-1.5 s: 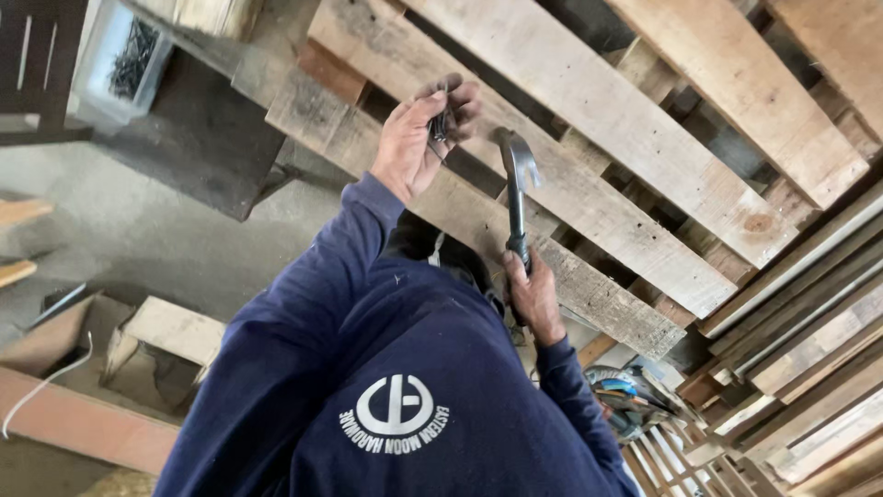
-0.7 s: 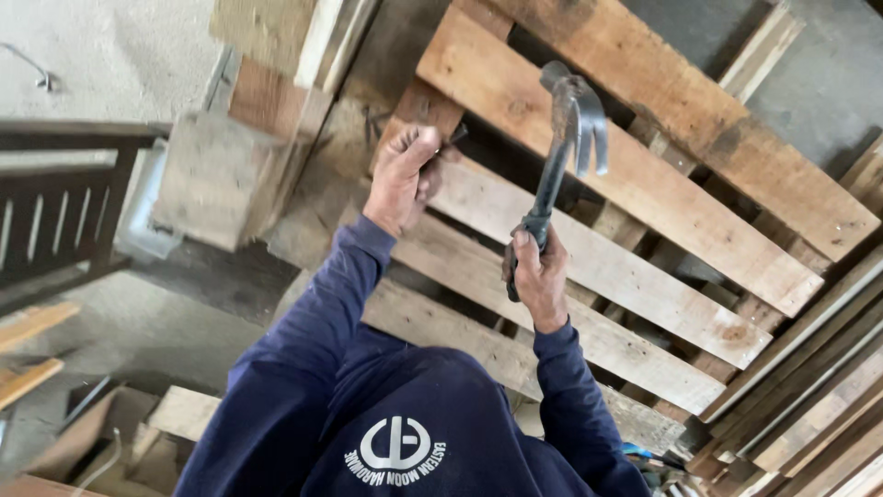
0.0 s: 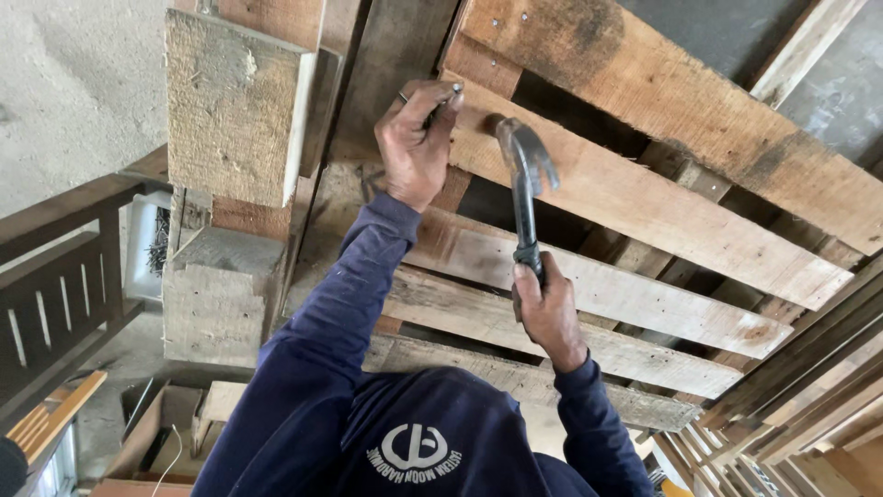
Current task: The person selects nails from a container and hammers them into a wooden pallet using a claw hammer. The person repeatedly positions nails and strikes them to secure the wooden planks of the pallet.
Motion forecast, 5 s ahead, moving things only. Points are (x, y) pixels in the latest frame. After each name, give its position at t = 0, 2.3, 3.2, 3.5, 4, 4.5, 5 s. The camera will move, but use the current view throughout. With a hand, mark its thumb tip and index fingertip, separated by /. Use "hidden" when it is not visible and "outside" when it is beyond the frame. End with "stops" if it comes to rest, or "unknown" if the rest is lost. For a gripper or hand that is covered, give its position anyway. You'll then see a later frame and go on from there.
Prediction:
claw hammer with dark grip: (524, 207) (556, 174) (520, 185) (561, 197) (689, 320) (541, 227) (518, 207)
handful of dark nails: (432, 108) (403, 149) (384, 148) (378, 148) (404, 165) (407, 152) (411, 146)
left hand: (457, 100)/(457, 87) (428, 144)/(426, 124) (402, 148)/(399, 116) (392, 144)/(386, 128) (397, 135)/(423, 127) (439, 146)/(435, 131) (443, 135)/(441, 123)
right hand: (520, 266)/(519, 270) (539, 236)/(539, 234) (513, 245)/(518, 239) (521, 269)/(521, 260) (552, 311)/(553, 278) (522, 287)/(519, 281) (528, 281)/(527, 274)

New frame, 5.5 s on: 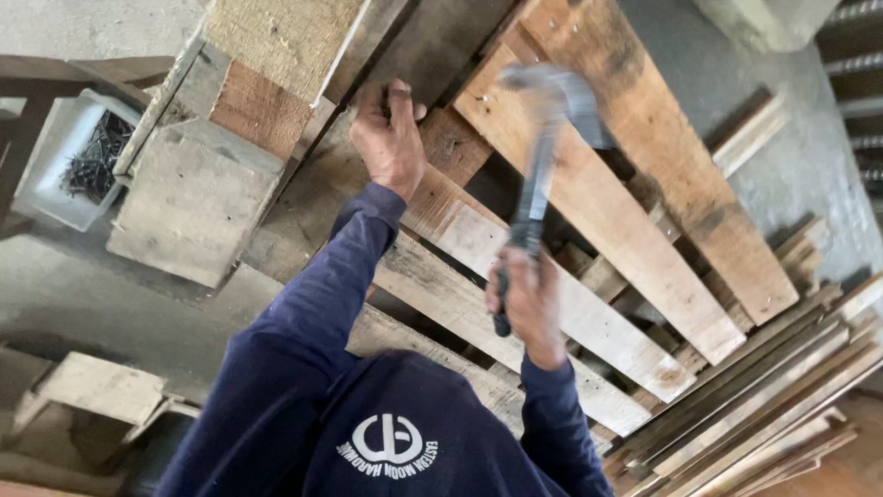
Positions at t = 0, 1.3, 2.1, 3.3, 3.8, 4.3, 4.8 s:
claw hammer with dark grip: (537, 182) (528, 194) (472, 282) (453, 263) (476, 272) (520, 313) (490, 276)
handful of dark nails: hidden (402, 152) (410, 246) (365, 163) (395, 173) (374, 165) (367, 199)
left hand: (398, 74)/(405, 81) (391, 130)/(406, 122) (414, 228)/(409, 230) (388, 168)/(389, 168) (422, 171)/(420, 163) (401, 161)/(400, 151) (395, 214)/(381, 182)
right hand: (525, 243)/(516, 238) (503, 256)/(504, 258) (439, 330)/(449, 322) (435, 313)/(438, 314) (457, 325)/(454, 321) (469, 363)/(461, 340) (465, 328)/(455, 325)

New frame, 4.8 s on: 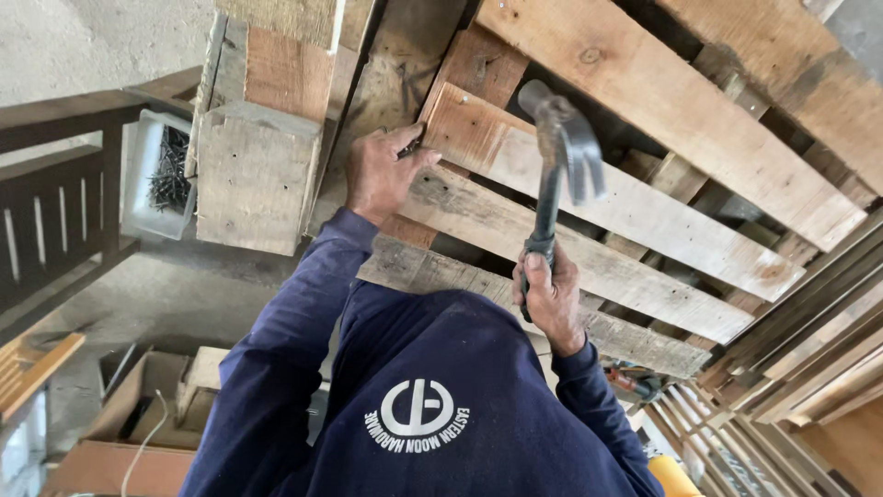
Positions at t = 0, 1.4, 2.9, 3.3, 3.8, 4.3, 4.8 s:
claw hammer with dark grip: (549, 196) (494, 211) (525, 161) (775, 357) (630, 208) (514, 159) (512, 191)
handful of dark nails: (410, 145) (412, 130) (406, 131) (405, 127) (387, 109) (398, 145) (404, 154)
left hand: (440, 154)/(420, 125) (438, 120)/(431, 104) (434, 123)/(415, 117) (416, 123)/(410, 121) (401, 99)/(399, 93) (395, 115)/(397, 125) (403, 122)/(411, 124)
right hand: (533, 253)/(521, 254) (510, 271)/(513, 269) (531, 205)/(532, 209) (698, 334)/(645, 293) (541, 229)/(539, 214) (523, 204)/(528, 215) (512, 243)/(511, 244)

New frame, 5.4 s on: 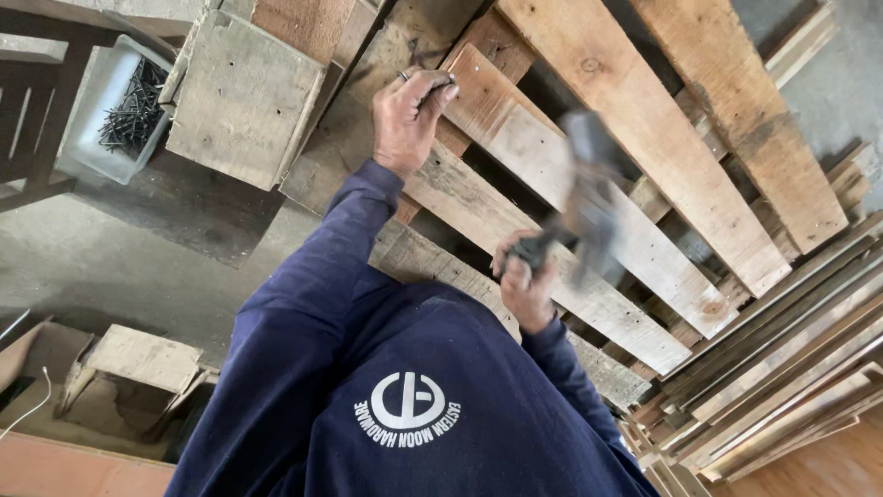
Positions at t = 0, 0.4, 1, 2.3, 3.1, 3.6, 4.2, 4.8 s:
claw hammer with dark grip: (563, 225) (544, 190) (509, 163) (717, 341) (511, 185) (476, 245) (477, 232) (514, 217)
handful of dark nails: (430, 90) (435, 94) (404, 76) (374, 83) (375, 168) (388, 144) (398, 141) (379, 146)
left hand: (455, 87)/(450, 78) (459, 90)/(455, 82) (412, 65)/(408, 49) (391, 67)/(387, 76) (379, 133)/(389, 134) (408, 140)/(411, 136) (421, 141)/(420, 130) (404, 140)/(408, 130)
right hand: (509, 246)/(503, 229) (509, 245)/(501, 237) (505, 215)/(507, 219) (603, 295)/(571, 244) (491, 234)/(494, 228) (465, 289)/(466, 286) (472, 283)/(471, 287) (495, 288)/(489, 283)

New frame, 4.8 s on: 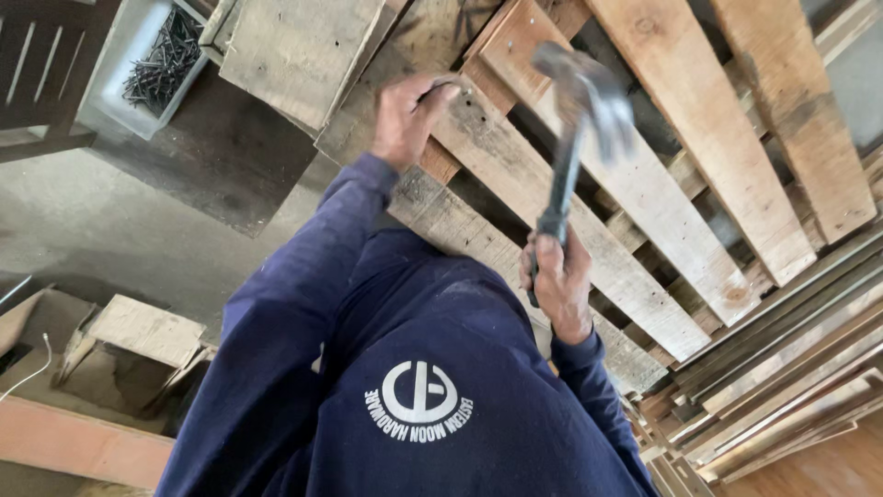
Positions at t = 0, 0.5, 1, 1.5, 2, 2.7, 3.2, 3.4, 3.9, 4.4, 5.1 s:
claw hammer with dark grip: (566, 168) (571, 172) (561, 179) (699, 369) (547, 183) (682, 328) (678, 282) (510, 163) (541, 180) (529, 223) (514, 227)
handful of dark nails: (428, 94) (402, 121) (399, 126) (397, 123) (397, 121) (397, 122) (398, 121) (397, 126) hidden hidden (397, 155)
left hand: (454, 88)/(458, 79) (432, 119)/(427, 106) (425, 126)/(423, 120) (424, 125)/(424, 119) (424, 125)/(422, 114) (421, 127)/(419, 120) (426, 124)/(424, 115) (420, 124)/(418, 113) (431, 202)/(452, 203) (396, 181)/(380, 174) (414, 155)/(415, 154)
right hand: (544, 239)/(532, 239) (561, 223)/(528, 248) (553, 223)/(532, 248) (606, 346)/(579, 286) (542, 231)/(525, 250) (567, 286)/(559, 245) (548, 240)/(550, 220) (520, 208)/(522, 216) (532, 247)/(521, 252) (525, 272)/(517, 279) (502, 272)/(499, 266)

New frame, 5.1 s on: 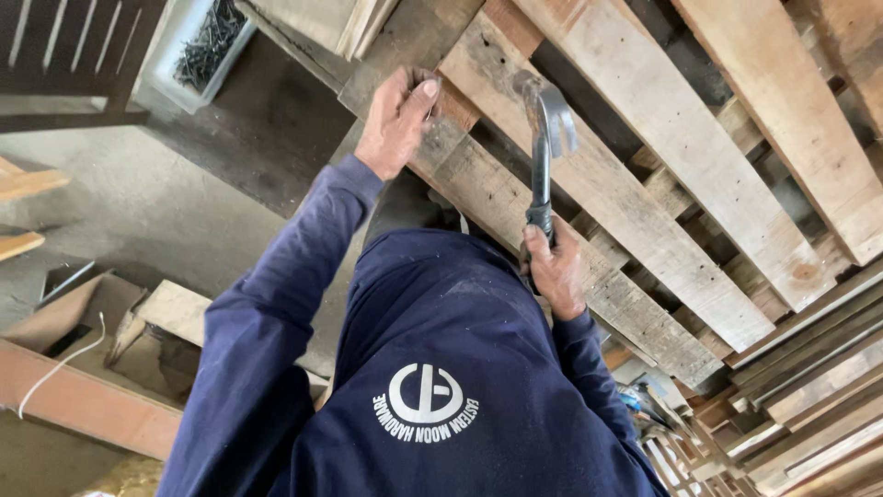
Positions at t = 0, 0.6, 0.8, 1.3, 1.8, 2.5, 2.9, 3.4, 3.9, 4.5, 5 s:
claw hammer with dark grip: (542, 173) (513, 161) (519, 148) (670, 174) (749, 174) (511, 138) (731, 207) (879, 219) (820, 175) (844, 188) (836, 174)
handful of dark nails: (417, 88) (443, 59) (444, 60) (425, 63) hidden hidden (586, 117) (813, 79) (808, 67) (827, 7) outside
left hand: (433, 86)/(435, 90) (467, 54)/(462, 41) (464, 57)/(463, 45) (449, 46)/(455, 45) (413, 31)/(408, 45) (419, 32)/(421, 37) (611, 76)/(616, 91) (841, 93)/(812, 99) (817, 97)/(815, 92) outside/(840, 0) outside
right hand: (528, 221)/(526, 220) (503, 205)/(504, 211) (506, 207)/(502, 213) (575, 273)/(577, 211) (660, 240)/(602, 192) (511, 189)/(525, 189) (678, 250)/(668, 248) (823, 235)/(804, 233) (786, 210)/(762, 217) (808, 230)/(785, 234) (811, 219)/(791, 222)

